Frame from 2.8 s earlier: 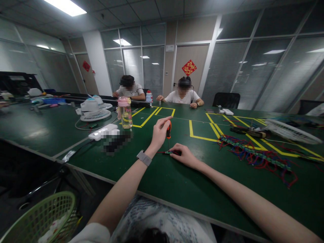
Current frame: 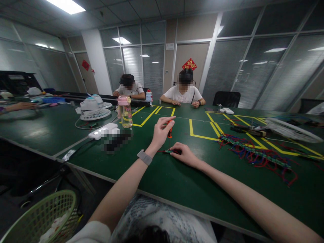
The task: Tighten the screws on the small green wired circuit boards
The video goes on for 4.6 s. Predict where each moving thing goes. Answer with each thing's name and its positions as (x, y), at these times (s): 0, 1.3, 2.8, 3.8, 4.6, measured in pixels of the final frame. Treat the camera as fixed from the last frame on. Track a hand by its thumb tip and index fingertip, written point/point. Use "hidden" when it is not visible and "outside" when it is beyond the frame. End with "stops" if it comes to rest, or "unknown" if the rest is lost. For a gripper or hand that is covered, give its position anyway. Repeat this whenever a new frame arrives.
orange and black screwdriver: (170, 132) (170, 131) (166, 131) (164, 148) (157, 137)
left hand: (173, 122)/(175, 117) (171, 121)/(175, 116) (168, 120)/(167, 115) (167, 154)/(168, 152) (162, 140)/(166, 134)

